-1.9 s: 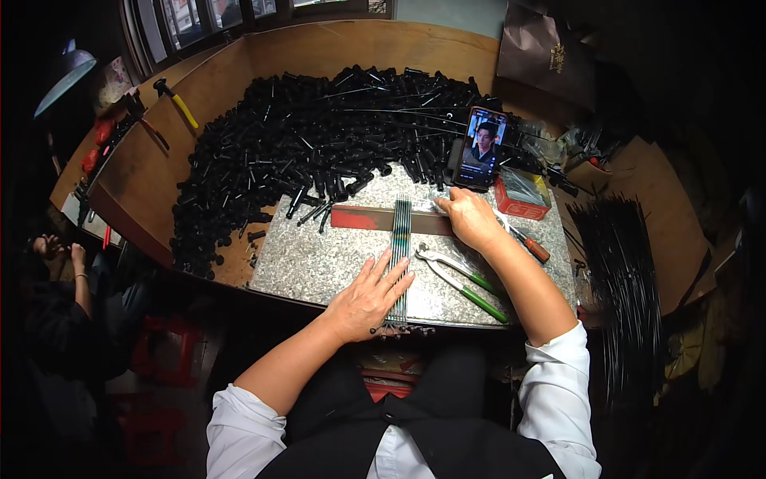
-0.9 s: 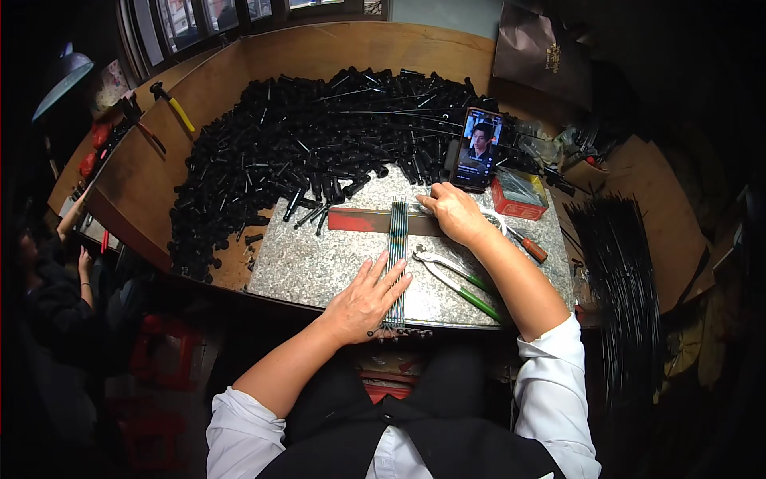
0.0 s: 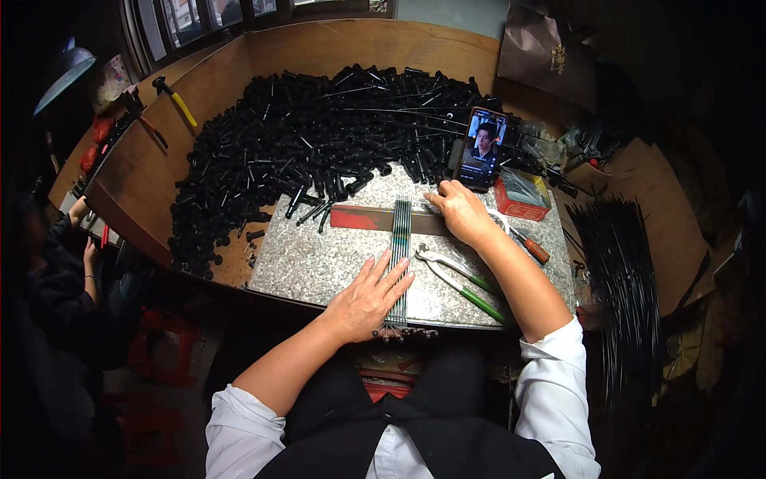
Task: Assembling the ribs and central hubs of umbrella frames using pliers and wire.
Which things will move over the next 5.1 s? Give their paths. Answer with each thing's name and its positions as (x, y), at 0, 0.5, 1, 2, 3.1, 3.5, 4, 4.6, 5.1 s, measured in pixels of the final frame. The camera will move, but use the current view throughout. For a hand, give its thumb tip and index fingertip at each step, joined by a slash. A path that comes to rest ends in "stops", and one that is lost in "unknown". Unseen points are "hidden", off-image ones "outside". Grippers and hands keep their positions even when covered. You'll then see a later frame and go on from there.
bundle of black umbrella ribs: (399, 266) (399, 266) (399, 266) (398, 272) (401, 296) (406, 279) stops
thin metal wire: hidden hidden hidden hidden (450, 300) (439, 309) (438, 310) (437, 311) (455, 317)
left hand: (396, 327)/(411, 273) (394, 324)/(411, 273) (392, 322)/(411, 273) (391, 315)/(410, 274) (429, 329)/(443, 297) (422, 325)/(431, 309) (417, 319)/(425, 304) (417, 319)/(424, 307) (427, 332)/(433, 318)
right hand: (441, 206)/(429, 196) (443, 206)/(430, 195) (439, 206)/(422, 193) (528, 193)/(531, 190) (478, 316)/(468, 306) (476, 326)/(449, 309) (478, 324)/(451, 306) (477, 326)/(450, 309) (489, 317)/(479, 307)

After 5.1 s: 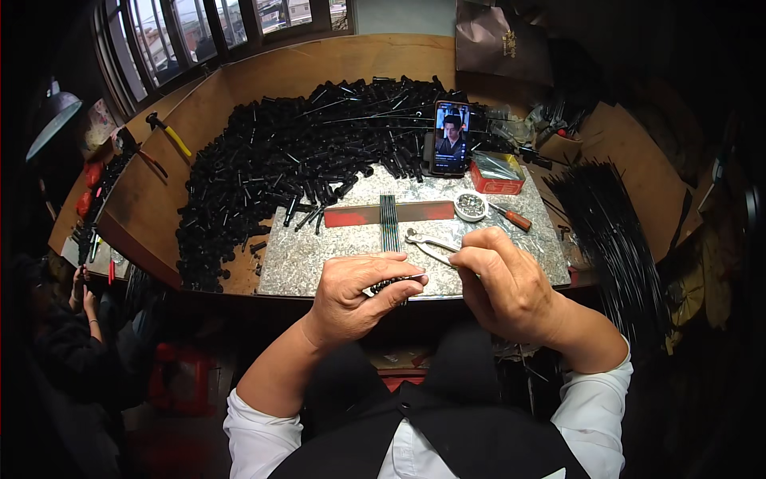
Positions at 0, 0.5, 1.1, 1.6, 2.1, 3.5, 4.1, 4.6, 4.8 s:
bundle of black umbrella ribs: (390, 243) (388, 245) (383, 245) (388, 233) (413, 265) (453, 251) (416, 296) (405, 315) (410, 324)
thin metal wire: (438, 267) (426, 276) (420, 282) (369, 299) hidden hidden (442, 298) (433, 312) (439, 319)
left hand: (417, 286)/(420, 273) (420, 310)/(419, 281) (419, 321)/(422, 276) (424, 326)/(425, 277) (409, 316)/(413, 268) (392, 328)/(405, 323) (356, 313)/(365, 297) (411, 278)/(408, 226) (424, 283)/(439, 263)
right hand: (469, 265)/(454, 250) (461, 286)/(436, 269) (445, 292)/(427, 275) (405, 305)/(391, 282) (420, 230)/(422, 212) (458, 227)/(435, 243) (394, 330)/(406, 324) (387, 346)/(395, 340) (395, 352)/(395, 346)

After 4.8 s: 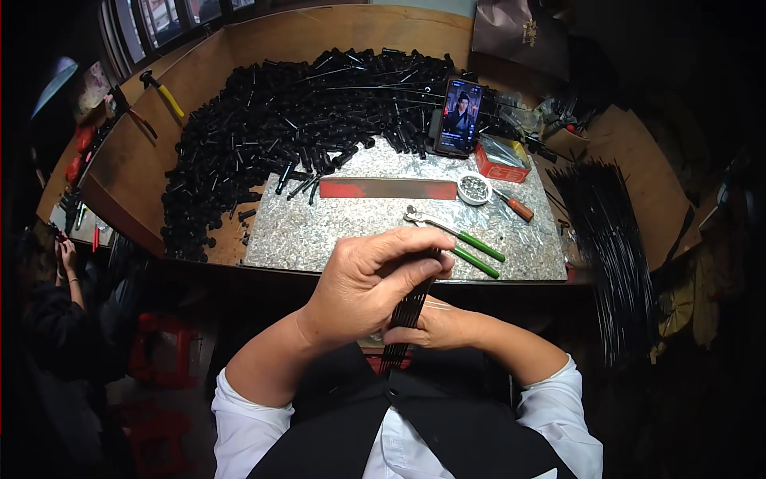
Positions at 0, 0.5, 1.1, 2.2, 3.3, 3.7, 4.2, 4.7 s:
bundle of black umbrella ribs: (408, 309) (438, 295) (400, 303) (403, 308) (396, 304) stops
small black plastic hub: hidden hidden hidden hidden (361, 240) (373, 243) stops
left hand: (431, 266)/(450, 246) (437, 320)/(436, 233) (364, 263)/(365, 244) (263, 210)/(261, 197) (354, 237)/(360, 222) (368, 243)/(374, 225) (376, 242)/(382, 223) (376, 243)/(381, 225)
right hand: (388, 336)/(387, 329) (394, 302)/(388, 290) (392, 291)/(389, 298) (398, 286)/(393, 294) (392, 286)/(388, 299) stops

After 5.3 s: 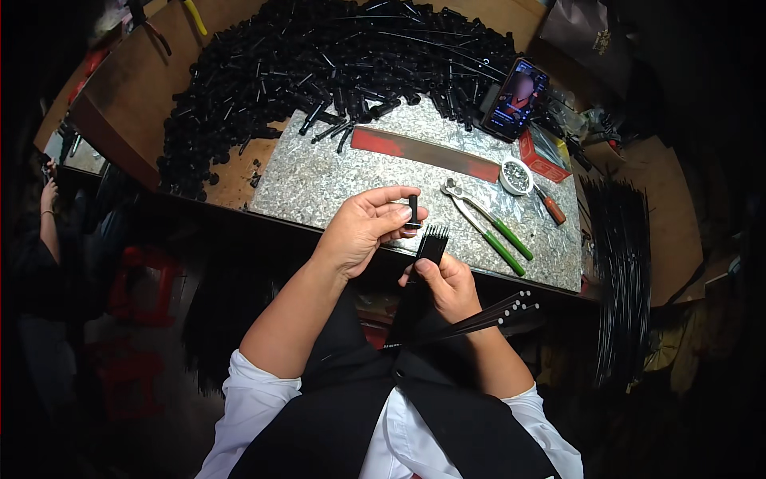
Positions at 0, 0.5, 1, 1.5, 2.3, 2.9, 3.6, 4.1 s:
bundle of black umbrella ribs: (419, 281) (420, 282) (419, 282) (416, 285) (419, 291) (411, 295) stops
small black plastic hub: (413, 212) (417, 217) (422, 220) (414, 223) (420, 230) (415, 224) (409, 227) (405, 232)
left hand: (407, 211)/(416, 192) (413, 216)/(422, 198) (410, 223)/(424, 211) (415, 245)/(417, 224) (414, 250)/(423, 231) (406, 241)/(419, 237) (394, 234)/(421, 232) (392, 242)/(415, 237)
right hand: (419, 261)/(408, 272) (420, 262)/(408, 273) (417, 265)/(407, 271) (409, 269)/(406, 270) (409, 279)/(405, 272) (405, 274)/(410, 278) (405, 271)/(405, 283) (412, 274)/(404, 271)

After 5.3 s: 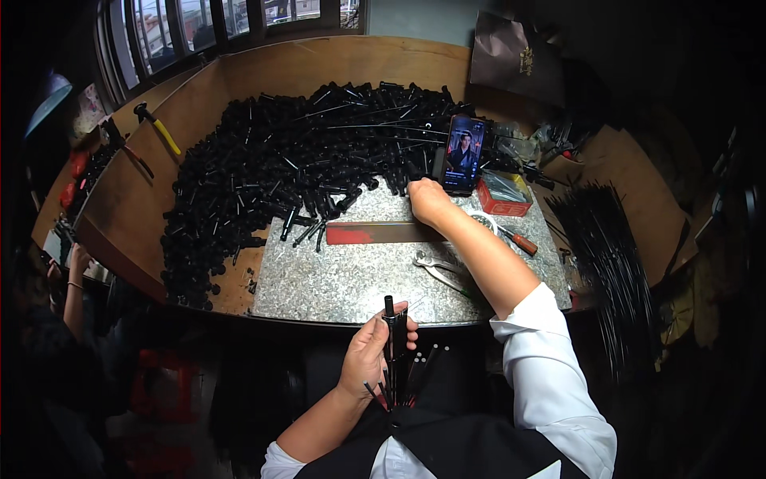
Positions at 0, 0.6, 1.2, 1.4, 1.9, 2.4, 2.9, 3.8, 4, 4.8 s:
bundle of black umbrella ribs: (396, 357) (398, 358) (408, 353) (407, 359) (408, 362) (403, 353) (399, 363) (387, 368) stops
small black plastic hub: (389, 309) (394, 313) (408, 309) hidden hidden hidden hidden hidden hidden hidden
long black plastic runner hub: hidden (391, 191) (405, 278) (403, 289) (401, 298) (400, 292) (396, 293) (379, 294) (372, 294) (369, 301)
left hand: (379, 318)/(403, 306) (383, 321)/(406, 308) (398, 318)/(422, 306) (400, 317)/(427, 319) (401, 322)/(427, 316) (390, 318)/(414, 313) (388, 322)/(414, 324) (371, 322)/(395, 308) (368, 322)/(390, 308) (367, 327)/(387, 304)
right hand: (420, 198)/(416, 195) (393, 197)/(394, 193) (413, 260)/(392, 248) (412, 284)/(393, 255) (402, 303)/(386, 272) (401, 304)/(394, 256) (400, 327)/(403, 313) (387, 335)/(394, 348) stops

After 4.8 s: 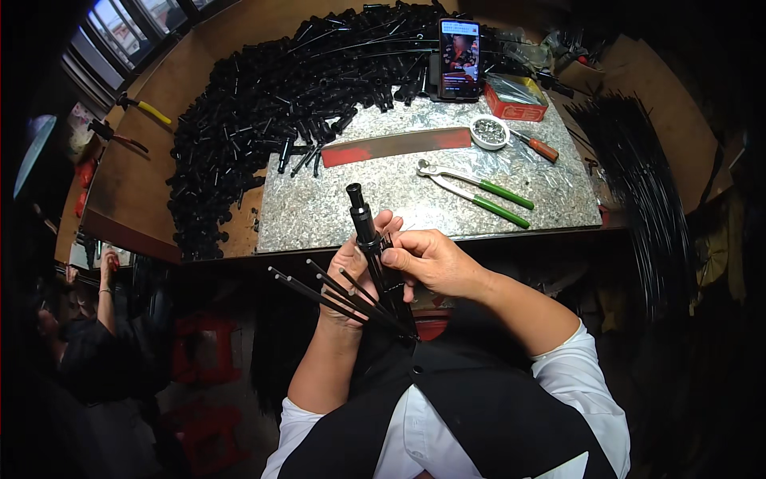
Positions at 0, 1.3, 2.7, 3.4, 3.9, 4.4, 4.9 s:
bundle of black umbrella ribs: (389, 293) (341, 255) (319, 253) (299, 256) (299, 263) (314, 278) (320, 271)
long black plastic runner hub: (361, 217) (326, 195) (311, 210) (280, 230) (284, 241) (275, 244) (298, 248)
left hand: (362, 245)/(383, 218) (334, 242)/(336, 225) (324, 241)/(317, 216) (317, 246)/(301, 236) (321, 252)/(309, 248) (324, 251)/(314, 245) (340, 250)/(333, 255)
right hand: (384, 253)/(392, 273) (346, 235)/(361, 243) (333, 255)/(353, 257) (327, 258)/(339, 259) (325, 265)/(338, 264) (437, 218)/(444, 202) (480, 207)/(495, 195)

